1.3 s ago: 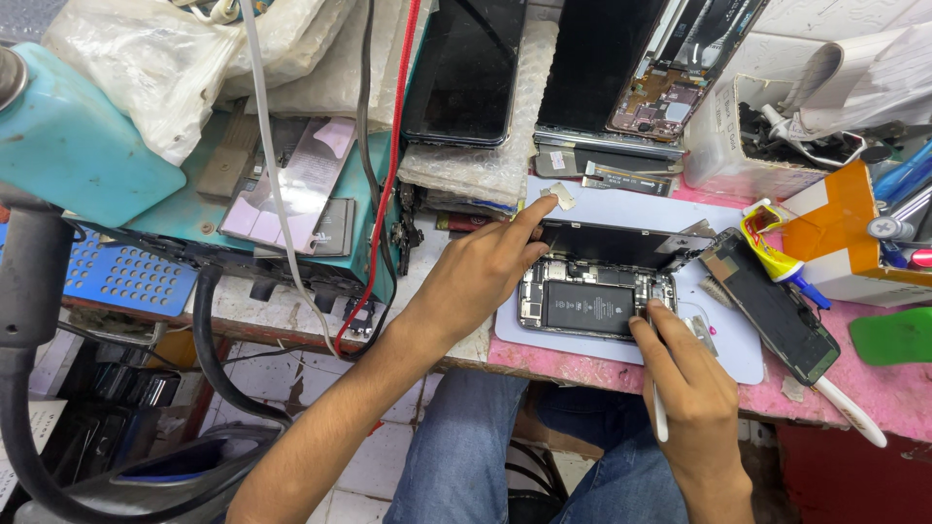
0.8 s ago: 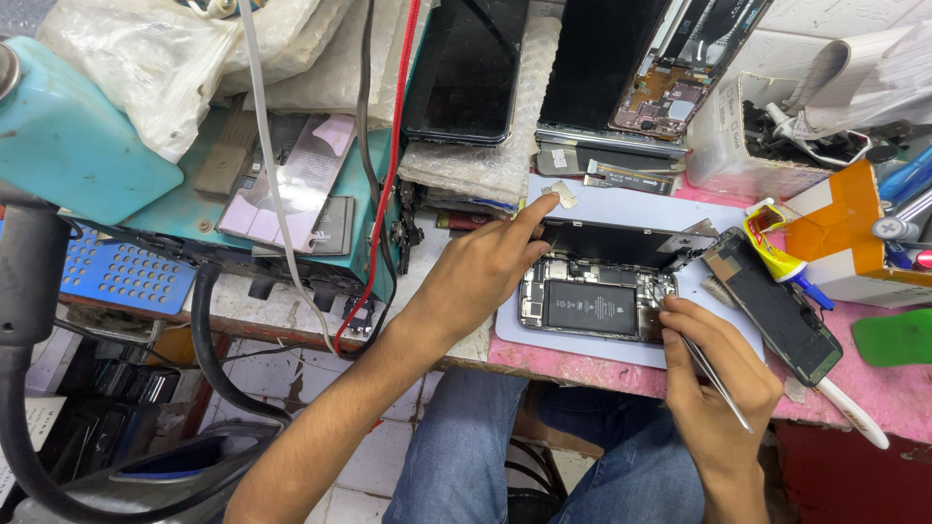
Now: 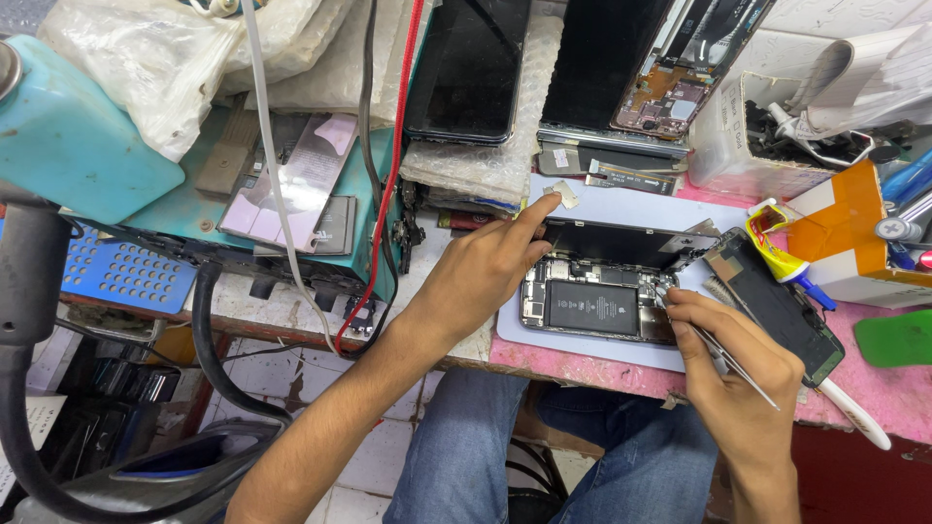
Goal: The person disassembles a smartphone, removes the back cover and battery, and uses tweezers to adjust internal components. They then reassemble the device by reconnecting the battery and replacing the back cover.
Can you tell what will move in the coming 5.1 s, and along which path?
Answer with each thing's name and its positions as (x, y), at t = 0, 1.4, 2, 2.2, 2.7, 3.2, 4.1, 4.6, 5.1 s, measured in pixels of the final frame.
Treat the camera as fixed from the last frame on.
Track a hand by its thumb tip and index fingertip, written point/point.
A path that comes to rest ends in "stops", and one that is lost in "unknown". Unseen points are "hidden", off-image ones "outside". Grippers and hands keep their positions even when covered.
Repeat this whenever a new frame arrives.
metal tweezers: (722, 354) (681, 355) (683, 320) (684, 307) (679, 302) (683, 287) (706, 287) (688, 310) (693, 296)
right hand: (676, 320)/(675, 305) (644, 331)/(648, 309) (640, 309)/(633, 287) (639, 297)/(630, 279) (634, 290)/(627, 278) (642, 287)/(632, 271) (668, 284)/(659, 269) (644, 297)/(641, 282) (648, 290)/(642, 276)

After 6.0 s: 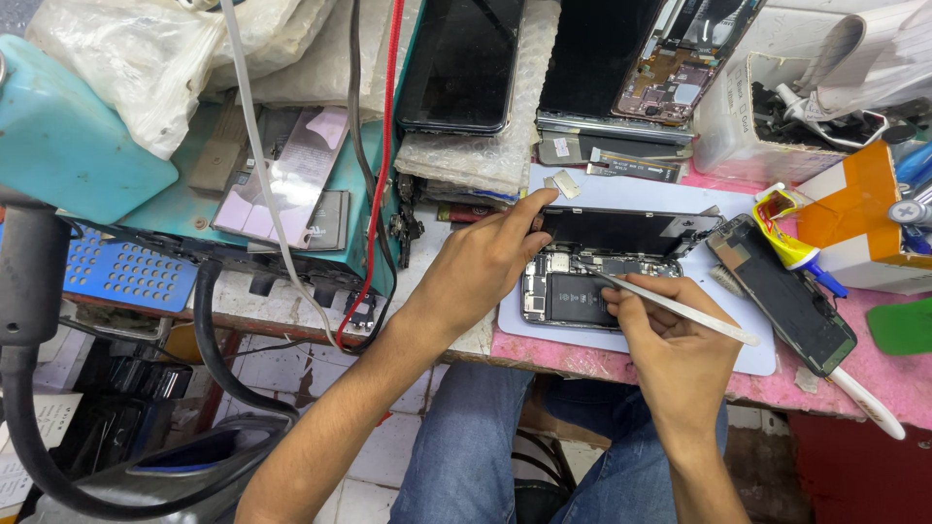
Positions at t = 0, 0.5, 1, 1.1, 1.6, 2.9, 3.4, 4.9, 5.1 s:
metal tweezers: (677, 309) (678, 296) (688, 286) (688, 292) (684, 363) (599, 386) (636, 308) (613, 281) (614, 281)
right hand: (627, 294)/(630, 278) (629, 286)/(627, 275) (636, 277)/(632, 268) (635, 281)/(633, 273) (642, 369)/(659, 308) (632, 428)/(608, 382) (655, 345)/(627, 306) (630, 316)/(613, 283) (629, 317)/(611, 283)

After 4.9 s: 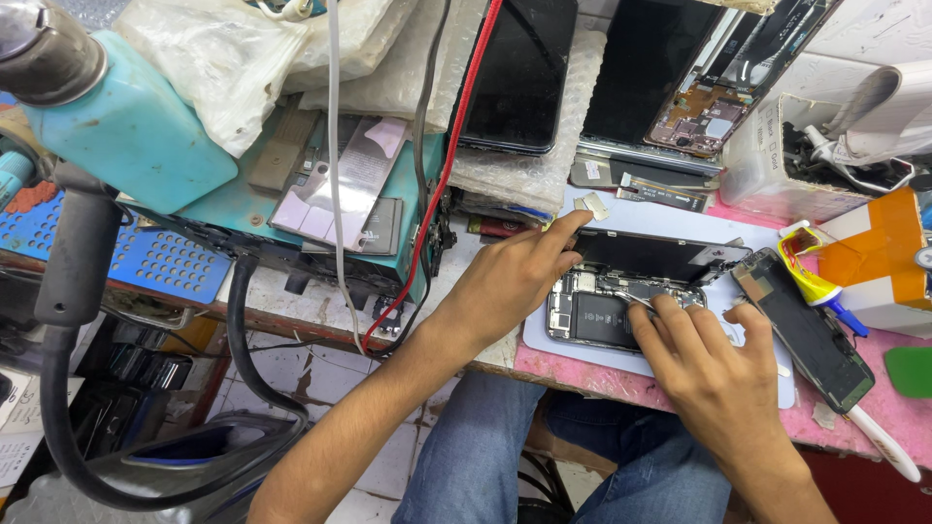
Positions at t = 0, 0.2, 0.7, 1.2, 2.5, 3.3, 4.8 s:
white-framed phone display assembly: (660, 256) (661, 257) (663, 256) (661, 255) (663, 257) (432, 353) (534, 352)
metal tweezers: (644, 303) (645, 303) (646, 305) (646, 305) hidden hidden (556, 432)
left hand: (578, 262)/(583, 209) (578, 261)/(583, 210) (578, 260)/(584, 209) (579, 260)/(584, 209) (582, 271)/(575, 237) (410, 420)/(403, 398) (690, 393)/(729, 291)
right hand: (660, 338)/(643, 305) (658, 339)/(641, 305) (657, 337)/(644, 303) (653, 339)/(638, 301) (541, 468)/(542, 470) (532, 431)/(537, 424) (548, 424)/(554, 407)

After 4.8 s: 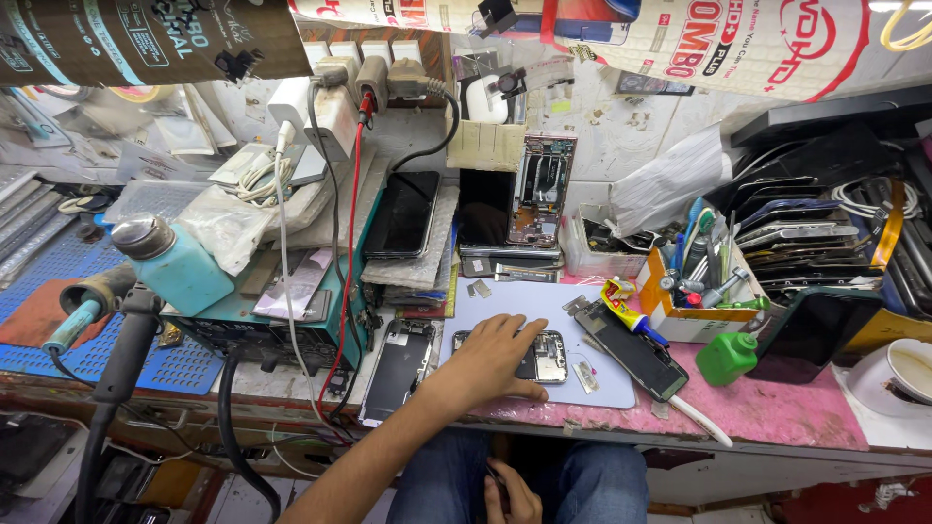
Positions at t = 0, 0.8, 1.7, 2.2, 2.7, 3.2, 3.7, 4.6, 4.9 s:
metal tweezers: (498, 485) (496, 479) hidden hidden hidden hidden hidden (533, 467) (531, 463)
left hand: (545, 397)/(546, 321) (580, 360)/(578, 352) (591, 380)/(591, 374) (596, 367)/(604, 360) (591, 367)/(591, 358) (600, 369)/(612, 358) (595, 484)/(598, 472) outside outside
right hand: (492, 478)/(493, 461) (489, 472)/(490, 454) (503, 445)/(507, 428) (477, 447)/(482, 428) (477, 443)/(483, 425) (478, 446)/(485, 428) (525, 477)/(538, 464) (530, 462)/(540, 446) (525, 462)/(535, 445)

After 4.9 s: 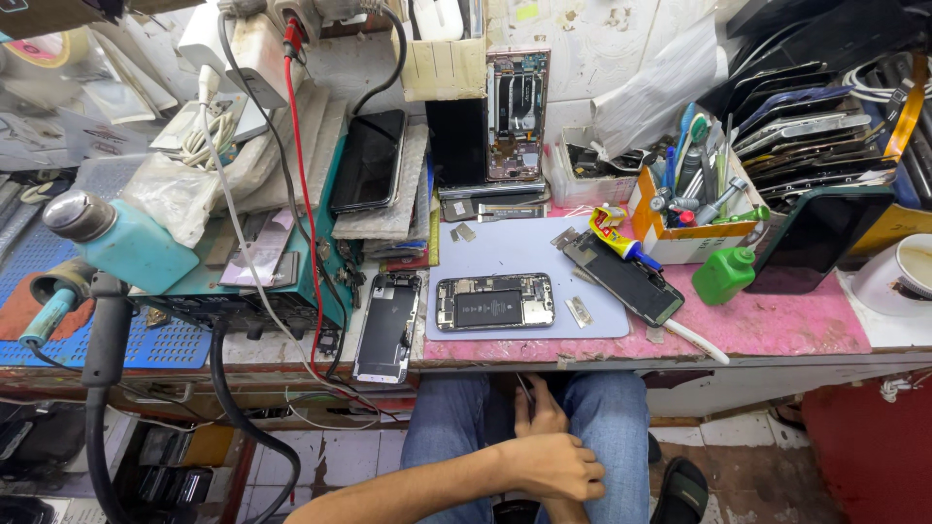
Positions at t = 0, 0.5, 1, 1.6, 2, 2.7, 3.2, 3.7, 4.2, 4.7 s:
metal tweezers: (526, 390) (520, 390) (514, 390) (516, 389) (513, 392) (505, 397) (499, 403) (594, 371) (736, 323) (741, 320)
left hand: (591, 470)/(576, 459) (610, 361)/(610, 352) (602, 304)/(605, 291) (619, 290)/(620, 287) (612, 298)/(619, 295) (525, 273)/(523, 250) (478, 332)/(485, 267) (477, 335)/(483, 265) (546, 272)/(546, 240) (596, 248)/(580, 228)
right hand: (520, 390)/(529, 374) (500, 398)/(506, 383) (510, 395)/(514, 376) (512, 395)/(516, 375) (509, 397)/(514, 375) (502, 400)/(509, 379) (498, 404)/(501, 386) (658, 406)/(657, 391) (734, 336)/(733, 315) (741, 340)/(750, 314)

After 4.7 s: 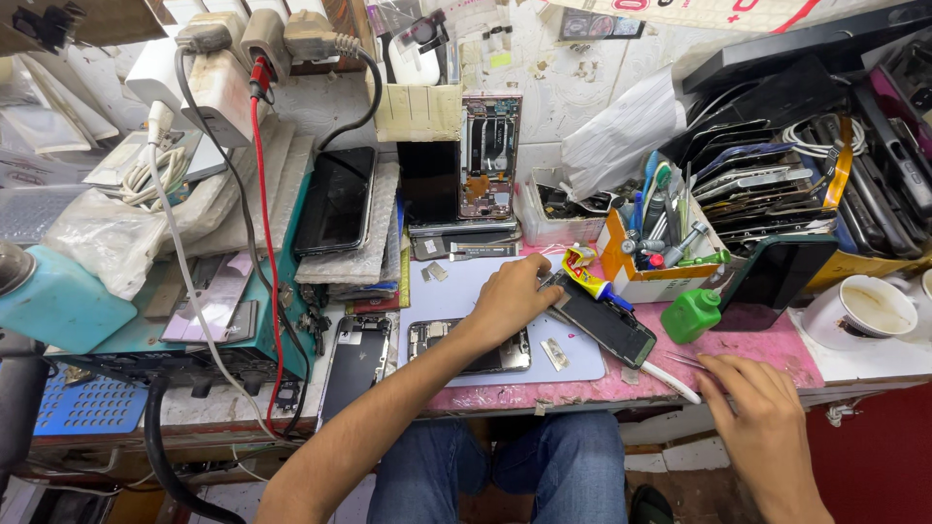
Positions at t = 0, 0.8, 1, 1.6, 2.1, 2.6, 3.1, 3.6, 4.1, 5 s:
white-framed phone display assembly: (355, 367) (355, 367) (355, 367) (355, 367) (355, 367) (355, 367) (355, 367) (343, 390) (390, 395) (330, 201)
black phone display assembly: (600, 320) (578, 325) (513, 325) (428, 290) (454, 310) (454, 273) (470, 268) (466, 268) (484, 286) (462, 295)
white toothbrush: (661, 376) (661, 376) (661, 376) (606, 339) (754, 291) (676, 201) (612, 236) (594, 237) stops
left hand: (560, 291)/(544, 270) (543, 368)/(532, 286) (534, 447)/(493, 344) (410, 349)/(414, 331) (431, 370)/(425, 342) (402, 298)/(403, 270) (413, 285)/(415, 257) (409, 286)/(411, 257) (419, 302)/(427, 274) (414, 312)/(420, 288)
right hand: (700, 383)/(706, 358) (591, 382)/(601, 369) (511, 406)/(523, 376) (617, 371)/(622, 342) (741, 304)/(751, 290) (667, 226)/(675, 215) (639, 246)/(640, 237) (370, 454)/(355, 428) (416, 454)/(398, 455) (479, 274)/(481, 238)

